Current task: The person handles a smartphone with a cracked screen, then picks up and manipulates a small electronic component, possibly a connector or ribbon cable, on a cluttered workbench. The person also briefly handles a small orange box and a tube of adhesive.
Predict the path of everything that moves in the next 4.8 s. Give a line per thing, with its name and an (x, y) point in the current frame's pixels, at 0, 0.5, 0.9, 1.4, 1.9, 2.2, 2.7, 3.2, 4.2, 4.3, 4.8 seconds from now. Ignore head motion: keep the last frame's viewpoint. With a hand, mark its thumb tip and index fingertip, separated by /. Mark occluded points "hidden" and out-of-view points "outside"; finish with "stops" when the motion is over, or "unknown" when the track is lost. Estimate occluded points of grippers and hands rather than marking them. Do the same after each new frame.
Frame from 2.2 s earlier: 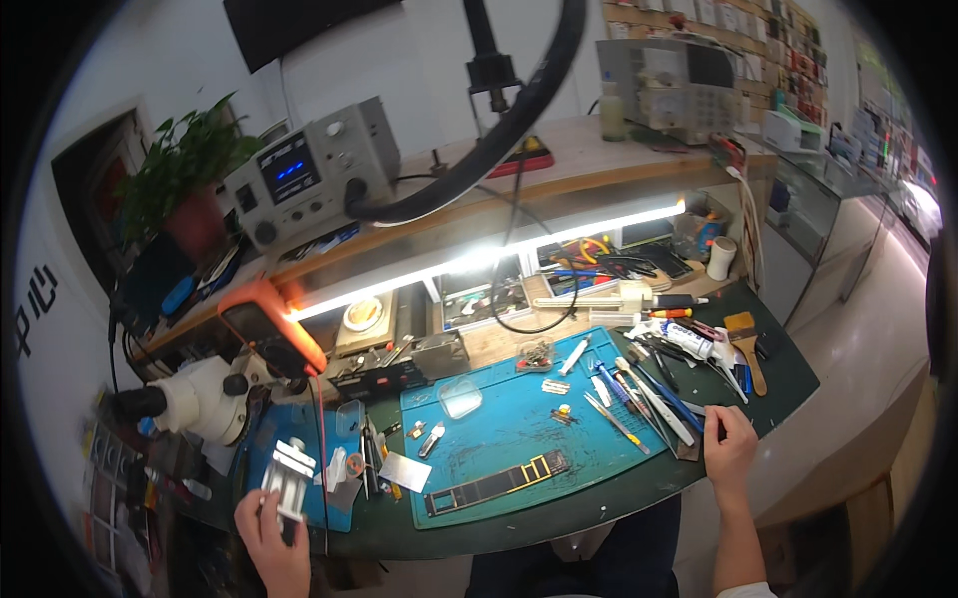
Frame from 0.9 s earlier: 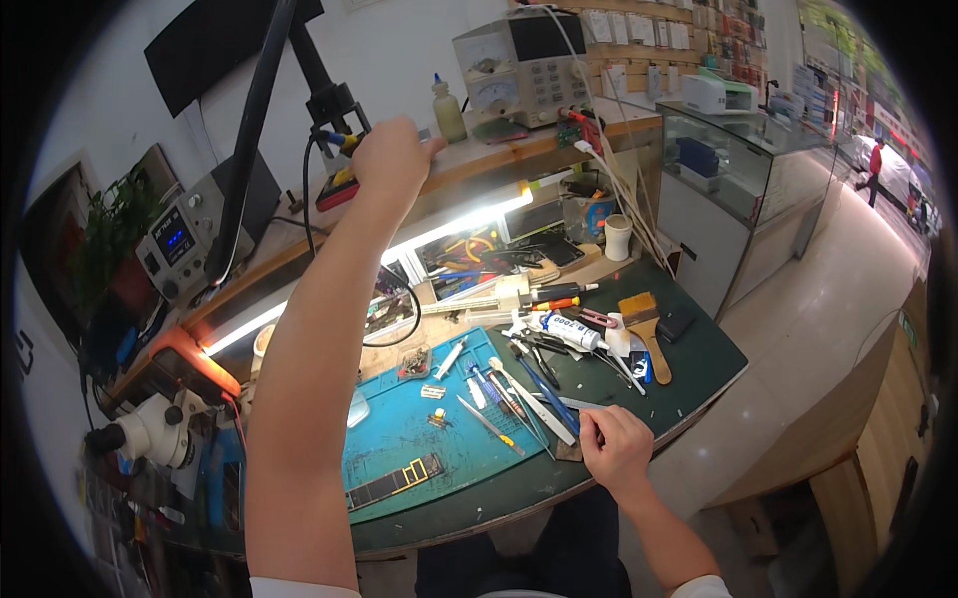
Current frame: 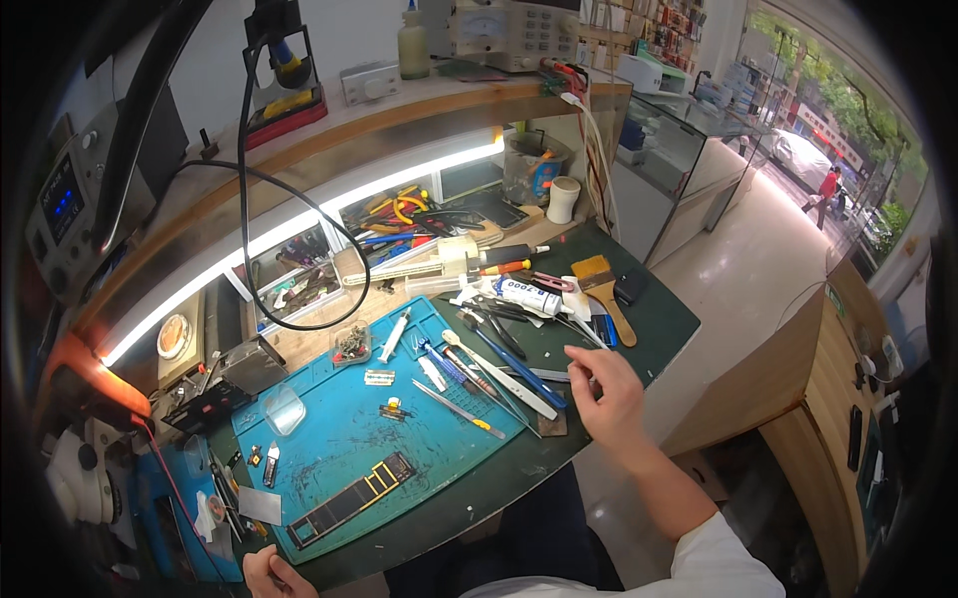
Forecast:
white and blue B-7000 glue tube: (527, 296) (532, 295) (554, 285) (568, 288) stops
blue toothbrush: (519, 366) (519, 366) (519, 366) (519, 366) (519, 366) (519, 366) (519, 366) (519, 366) (505, 361) (501, 358) (479, 340)
white toothbrush: (503, 378) (503, 378) (503, 378) (503, 378) (503, 378) (503, 378) (503, 378) (503, 378) (508, 360) (508, 359) hidden
left hand: (270, 550)/(271, 547) (303, 568)/(296, 558) (305, 565)/(292, 556) (304, 560)/(290, 551) (302, 564)/(288, 553) (315, 583)/(312, 565) (346, 581)/(340, 562) (296, 536)/(266, 520) (279, 540)/(260, 512) (276, 539)/(258, 513) (278, 542)/(250, 522)
right hand: (579, 369)/(574, 351) (562, 309)/(565, 287) (599, 286)/(599, 277) (615, 280)/(622, 271) (608, 279)/(609, 273) (531, 386)/(527, 360) (548, 397)/(540, 385) (554, 384)/(551, 369) (561, 387)/(563, 371) (553, 377)/(554, 362) (363, 360)/(356, 315)

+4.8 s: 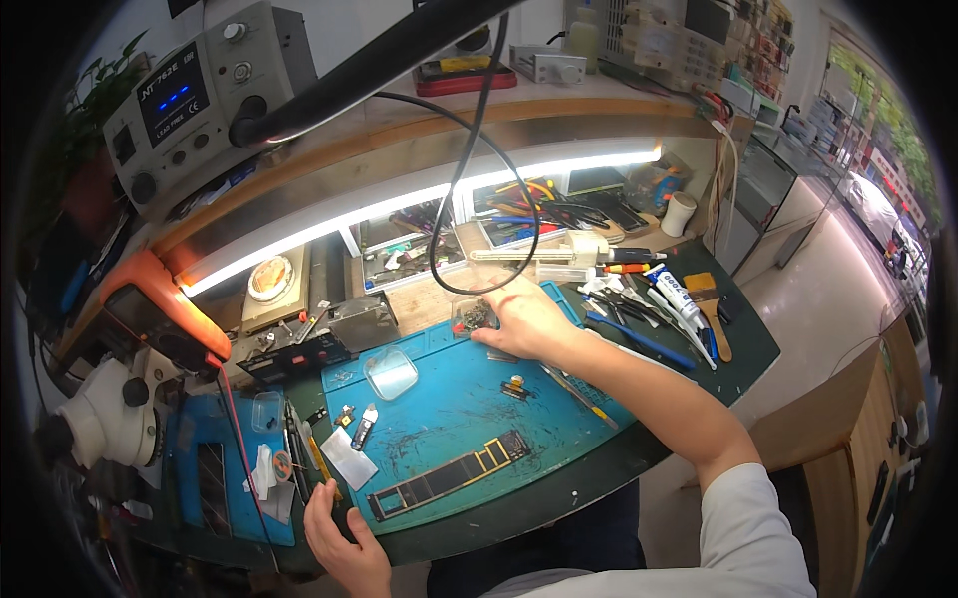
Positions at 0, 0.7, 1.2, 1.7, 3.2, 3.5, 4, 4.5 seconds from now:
white and blue B-7000 glue tube: (677, 296) (677, 296) (677, 296) (677, 296) (690, 301) (686, 285) (671, 294) (654, 304)
small clear parts box with orange clips: (473, 317) (407, 302) stops
crumpled white tissue: (602, 283) (602, 283) (602, 283) (581, 243) (601, 280) (601, 280) (601, 279) (605, 242)
right hand: (477, 335)/(476, 290) (481, 321)/(474, 290) (619, 308)/(620, 306) (570, 271)/(571, 258) (690, 317)/(688, 298) (676, 303)/(680, 284) (617, 284)/(616, 270) (626, 234)/(628, 232)

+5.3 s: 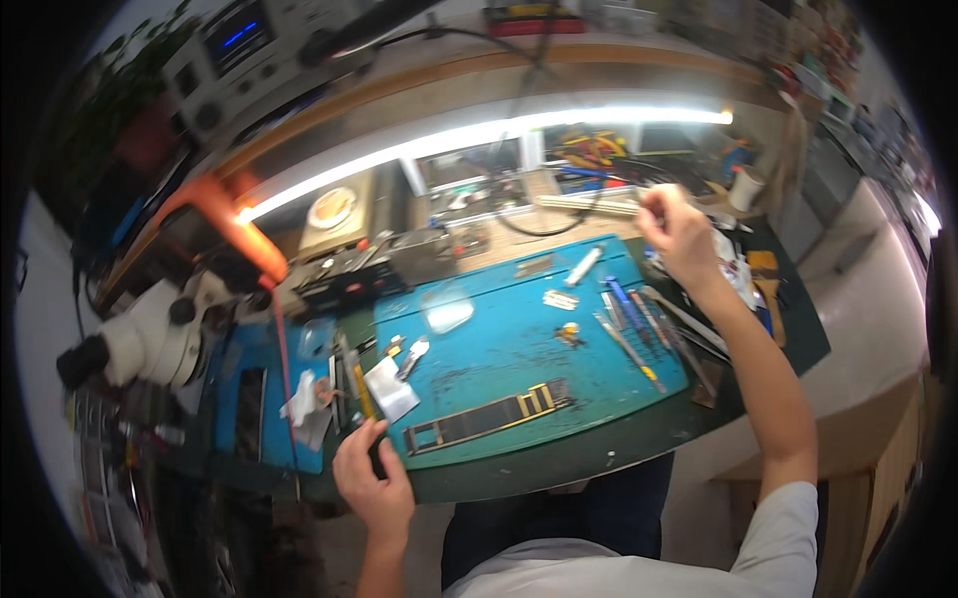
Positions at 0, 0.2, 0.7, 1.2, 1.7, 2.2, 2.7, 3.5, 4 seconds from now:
black-handled craft knife: hidden hidden (618, 473) (598, 481) (593, 487) (619, 446) (603, 448) stops
left hand: (380, 444)/(370, 424) (385, 451)/(382, 439) (425, 467)/(418, 453) (517, 473)/(512, 453) (523, 468)/(521, 468) (538, 464)/(529, 451) (576, 475)/(548, 423) unknown
right hand: (642, 215)/(646, 204) (652, 262)/(647, 249) (587, 472)/(576, 452) (566, 490)/(555, 466) (565, 499)/(552, 475) (607, 448)/(601, 422) (598, 449)/(589, 421) unknown

